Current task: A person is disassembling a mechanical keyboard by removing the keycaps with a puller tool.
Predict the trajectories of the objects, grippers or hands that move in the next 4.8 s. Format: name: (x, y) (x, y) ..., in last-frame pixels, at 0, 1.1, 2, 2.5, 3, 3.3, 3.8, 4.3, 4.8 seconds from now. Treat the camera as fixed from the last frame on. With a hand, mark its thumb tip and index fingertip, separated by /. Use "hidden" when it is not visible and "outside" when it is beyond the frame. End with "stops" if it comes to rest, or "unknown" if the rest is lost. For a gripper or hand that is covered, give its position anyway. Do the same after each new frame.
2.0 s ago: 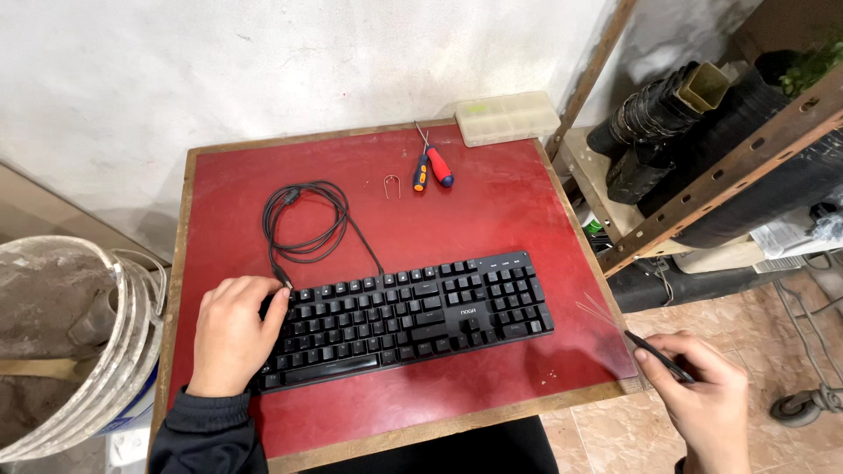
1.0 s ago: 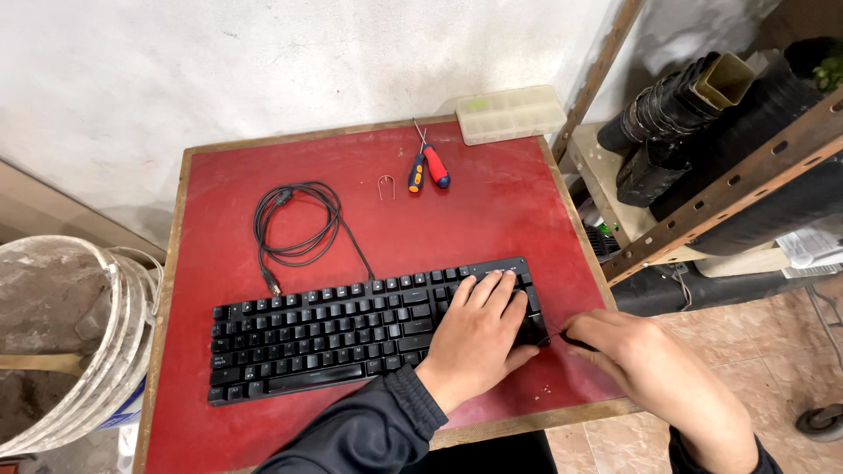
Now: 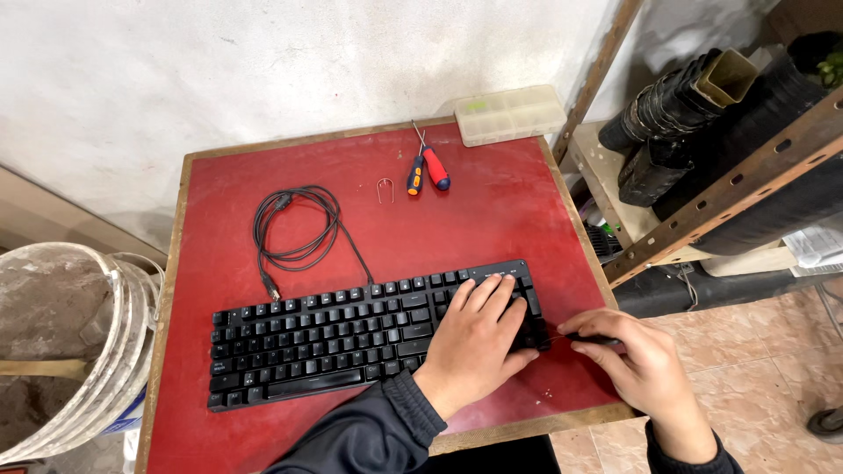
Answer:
black-handled wire keycap puller: (586, 338) (591, 298) (597, 329) (559, 341) (555, 332) (557, 336) (565, 330) (564, 322) (563, 334)
long black keycap: (541, 330) (537, 327) (529, 320) (515, 315) (522, 310) (524, 314) hidden hidden hidden
blue-stem key switch: hidden hidden hidden hidden hidden (540, 331) (517, 321) stops
left hand: (533, 356)/(520, 305) (544, 351)/(523, 300) (527, 333)/(535, 307) (507, 327)/(528, 302) (525, 330)/(524, 313) stops
right hand: (575, 344)/(584, 336) (583, 302)/(593, 279) (589, 331)/(612, 331) (553, 339)/(577, 348) (538, 321)/(544, 289) (521, 346)/(520, 304) (548, 328)/(529, 281) (546, 312)/(535, 307) (528, 323)/(526, 314)

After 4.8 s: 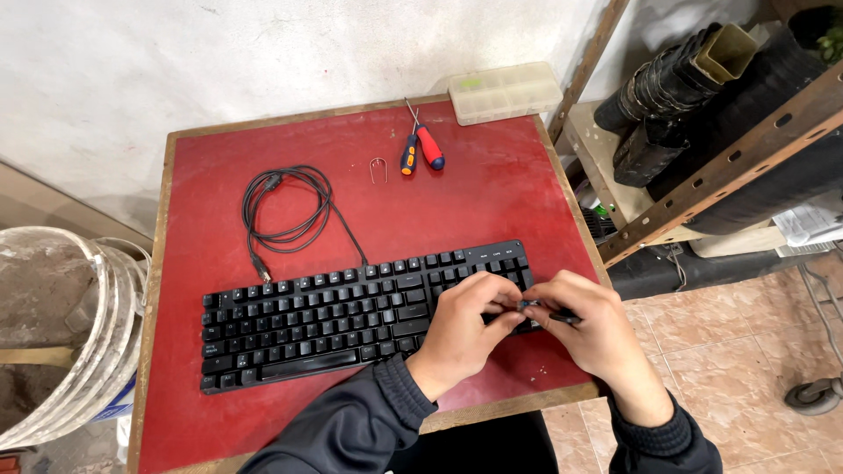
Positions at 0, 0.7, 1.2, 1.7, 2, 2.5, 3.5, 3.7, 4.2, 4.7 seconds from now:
black-handled wire keycap puller: (562, 316) (558, 321) (543, 328) (541, 337) (550, 340) (557, 237) (525, 210) (542, 211) (615, 263) (604, 307)
black mechanical keyboard: (373, 317) (373, 317) (373, 317) (373, 317) (373, 317) (376, 319) (387, 338) stops
long black keycap: hidden hidden hidden hidden hidden (547, 245) (516, 234) stops
blue-stem key switch: (524, 305) (537, 313) hidden hidden hidden (557, 332) stops
left hand: (519, 314)/(521, 296) (499, 294)/(507, 279) (499, 293)/(506, 280) (497, 289)/(505, 282) (483, 278)/(478, 254) (489, 302)/(460, 244) (505, 326)/(474, 264) (505, 326)/(474, 263) (503, 327)/(473, 266) (504, 323)/(468, 274)
right hand: (527, 306)/(525, 297) (536, 316)/(528, 310) (548, 313)/(544, 322) (551, 321)/(549, 323) (558, 332)/(537, 319) (550, 250)/(547, 234) (514, 223)/(516, 221) (530, 220)/(531, 218) (661, 235)/(600, 249) (623, 314)/(598, 302)

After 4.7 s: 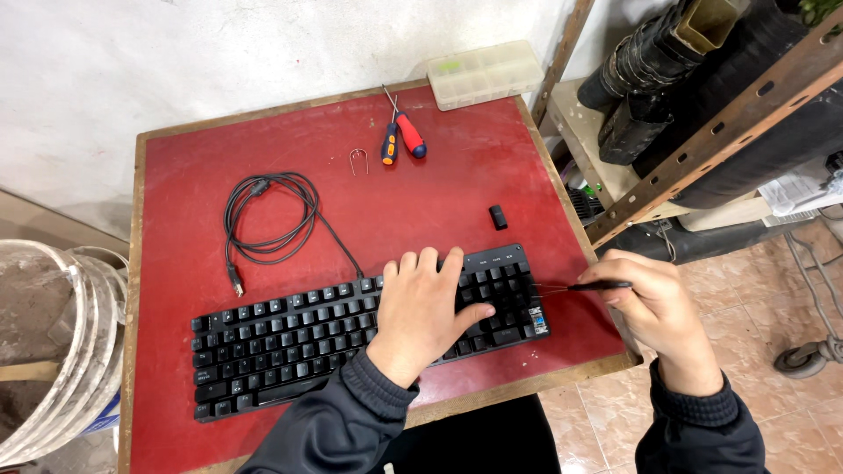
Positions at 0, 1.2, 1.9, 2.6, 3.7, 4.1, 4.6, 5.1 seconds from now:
black-handled wire keycap puller: (590, 286) (565, 285) (567, 271) (566, 247) (579, 293) (573, 308) (577, 316) (594, 281)
long black keycap: (532, 288) (532, 288) (532, 288) (532, 288) (502, 286) (500, 286) (492, 296) (492, 298)
left hand: (492, 308)/(453, 261) (491, 313)/(457, 252) (491, 312)/(456, 252) (492, 312)/(458, 251) (517, 329)/(498, 254) (518, 310)/(506, 267) (524, 319)/(492, 282) (523, 321)/(519, 273)
right hand: (609, 292)/(585, 281) (555, 290)/(543, 285) (561, 272)/(553, 269) (555, 251)/(550, 244) (585, 298)/(567, 291) (592, 310)/(568, 297) (574, 333)/(558, 311) (610, 280)/(583, 268)

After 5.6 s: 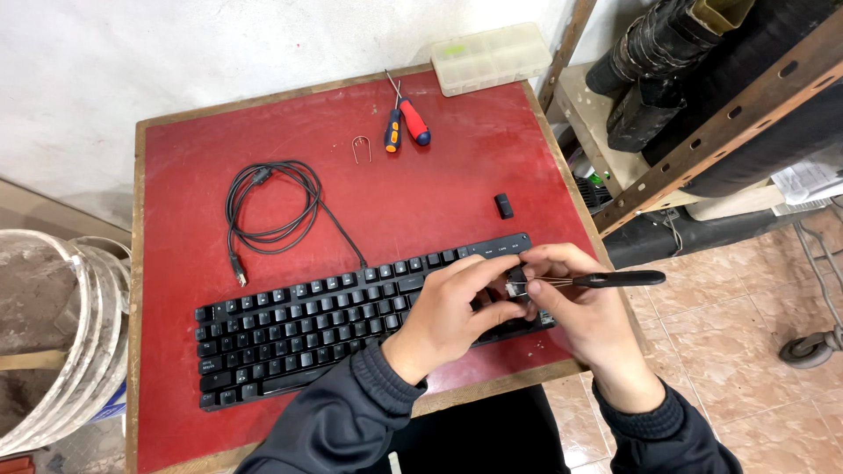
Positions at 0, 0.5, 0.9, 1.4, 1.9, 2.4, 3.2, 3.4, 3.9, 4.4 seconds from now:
black-handled wire keycap puller: (603, 279) (603, 282) (612, 278) (646, 267) (588, 283) (560, 294) (531, 300) (545, 303) (641, 264) (607, 280)
long black keycap: (515, 276) (515, 283) (529, 291) (582, 290) hidden hidden hidden hidden hidden (514, 290)
blue-stem key switch: (515, 288) (510, 298) (517, 289) (507, 281) (519, 286) (535, 281) stops
left hand: (523, 311)/(519, 260) (513, 297)/(509, 287) (514, 296)/(511, 286) (507, 282)/(513, 270) (514, 293)/(518, 284) (500, 281)/(503, 268) (504, 291)/(526, 279) (488, 288)/(526, 280) (508, 295)/(521, 280) (538, 324)/(508, 278)
right hand: (525, 287)/(525, 257) (530, 284)/(510, 261) (527, 283)/(515, 275) (582, 264)/(566, 267) (525, 291)/(519, 281) (545, 281)/(545, 282) (549, 282)/(542, 288) (551, 288)/(544, 284) (559, 275)/(554, 281) (568, 255)/(527, 264)

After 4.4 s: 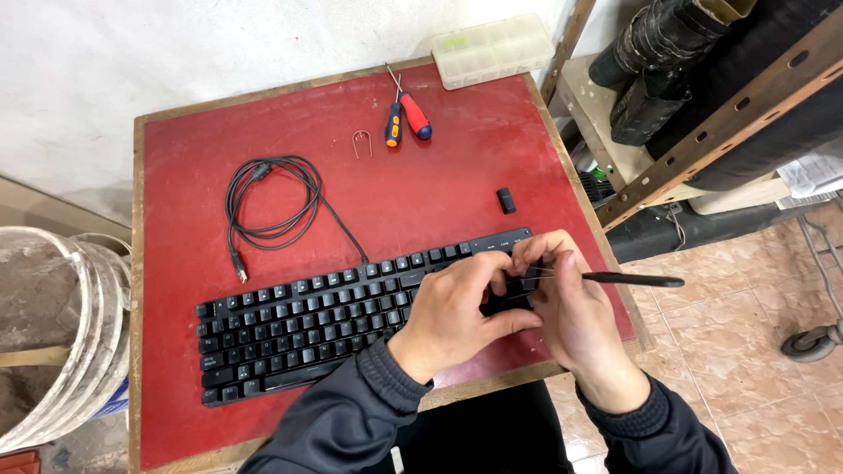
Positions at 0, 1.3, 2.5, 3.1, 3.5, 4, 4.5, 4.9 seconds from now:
black-handled wire keycap puller: (613, 278) (558, 248) (515, 144) (511, 166) (522, 173) (579, 150) (598, 214) (587, 230)
long black keycap: (506, 200) (506, 200) (506, 200) (511, 203) (522, 208) stops
long black keycap: (518, 287) (513, 266) (498, 174) (502, 180) (515, 187) stops
left hand: (542, 321)/(512, 276) (508, 276)/(502, 264) (494, 268)/(502, 277) stops
right hand: (573, 252)/(531, 261) (513, 271)/(513, 256) (506, 163)/(501, 156) (502, 195)/(506, 175) (513, 198)/(516, 180) (554, 163)/(550, 173) (563, 219)/(554, 214) (549, 232)/(556, 233)

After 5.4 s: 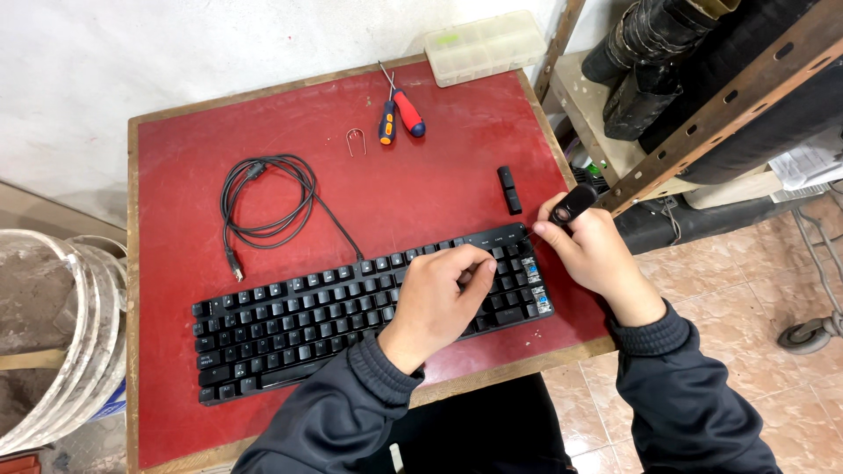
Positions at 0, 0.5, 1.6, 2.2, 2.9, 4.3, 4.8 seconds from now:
black-handled wire keycap puller: (569, 208) (572, 199) (589, 229) (568, 287) (571, 276) (524, 266) (557, 178)
small square black keycap: (526, 246) (526, 246) (501, 261) (477, 257) (481, 266) (489, 251) (516, 176)
left hand: (488, 262)/(494, 271) (488, 262)/(494, 272) (504, 274)/(502, 260) (480, 262)/(495, 245) (489, 267)/(505, 255) (488, 262)/(483, 244) (476, 251)/(478, 240)
right hand: (532, 218)/(537, 221) (540, 213)/(540, 226) (538, 241)/(531, 244) (506, 281)/(510, 276) (514, 269)/(519, 268) (487, 255)/(483, 241) (520, 186)/(515, 171)

